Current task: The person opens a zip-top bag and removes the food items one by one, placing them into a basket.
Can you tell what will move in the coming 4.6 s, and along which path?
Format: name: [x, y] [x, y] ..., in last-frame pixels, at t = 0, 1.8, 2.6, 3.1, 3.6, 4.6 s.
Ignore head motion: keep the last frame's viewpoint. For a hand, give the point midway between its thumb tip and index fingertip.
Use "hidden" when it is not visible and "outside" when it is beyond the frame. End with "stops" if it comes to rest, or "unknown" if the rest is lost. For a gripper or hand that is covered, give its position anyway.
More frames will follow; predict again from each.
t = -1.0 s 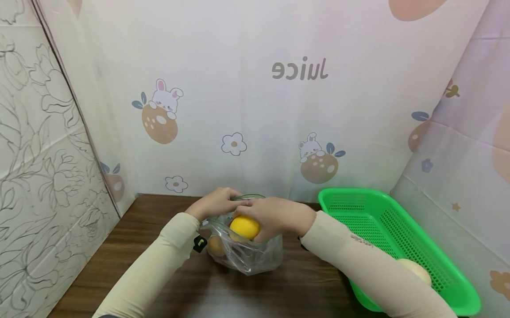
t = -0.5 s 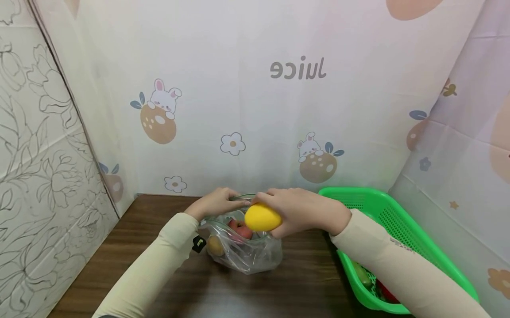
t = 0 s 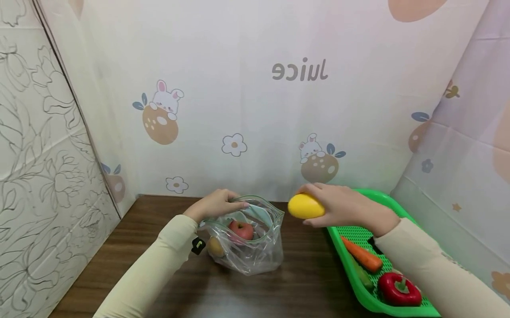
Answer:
yellow mango: [308, 207] hidden [371, 245] stops

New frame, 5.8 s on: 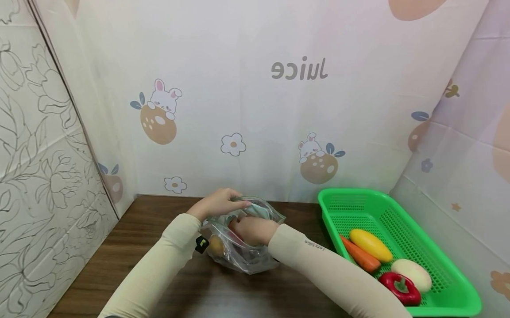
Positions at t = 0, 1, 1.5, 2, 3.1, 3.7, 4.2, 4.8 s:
red apple: [237, 235] [239, 236] [243, 239] [239, 228] [270, 208] [340, 208] [371, 212] [380, 218]
right hand: [243, 232] [241, 230] [241, 234] [243, 232] [270, 216] [338, 213] [370, 216] [381, 217]

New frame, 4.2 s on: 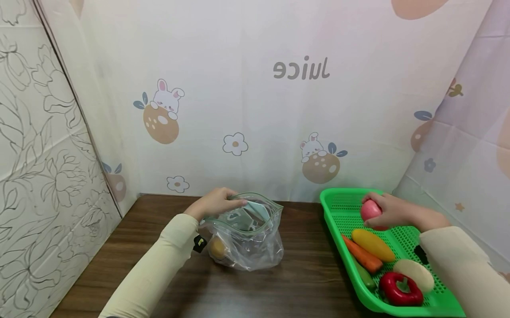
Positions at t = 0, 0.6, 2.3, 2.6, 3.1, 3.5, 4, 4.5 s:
red apple: [373, 212] [382, 217] hidden [388, 236] stops
right hand: [373, 216] [383, 217] unknown

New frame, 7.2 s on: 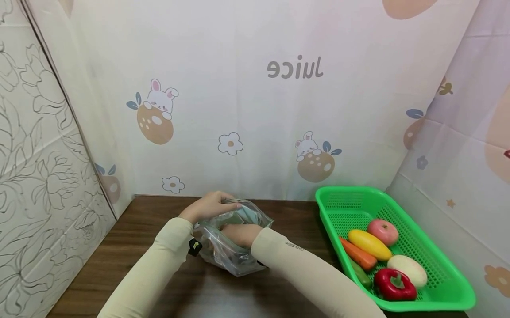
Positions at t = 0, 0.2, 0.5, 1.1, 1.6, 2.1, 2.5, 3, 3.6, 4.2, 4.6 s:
brown potato: hidden hidden [228, 231] [233, 219] [257, 209] [307, 194] [338, 197] [343, 208] [339, 221] stops
left hand: [248, 209] [248, 208] [245, 208] [240, 208] [242, 208] [242, 208] [240, 208] [239, 207] [238, 209] [232, 209] [238, 211]

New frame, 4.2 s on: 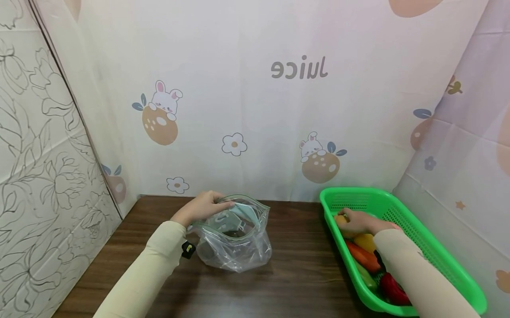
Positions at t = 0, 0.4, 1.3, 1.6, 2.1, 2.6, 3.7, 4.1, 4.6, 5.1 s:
clear zip-top bag: [234, 235] [235, 237] [233, 239] [230, 237] [220, 230] [202, 226] [182, 215] [178, 211] [176, 207] [169, 210]
left hand: [236, 210] [241, 211] [239, 211] [236, 209] [225, 203] [205, 199] [176, 189] [166, 186] [170, 187] [182, 186]
right hand: [347, 220] [350, 222] [351, 216] [343, 213] [326, 215] [304, 217] [273, 223] [273, 225] [274, 226] [277, 227]

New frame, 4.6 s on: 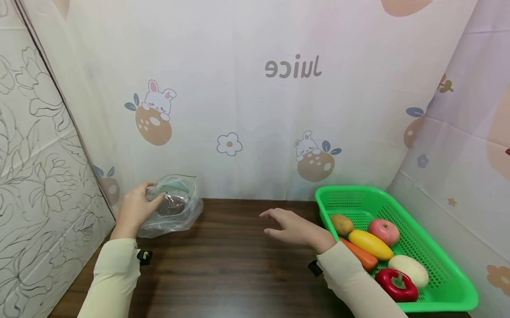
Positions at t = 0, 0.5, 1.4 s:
left hand: [165, 188] [177, 187] unknown

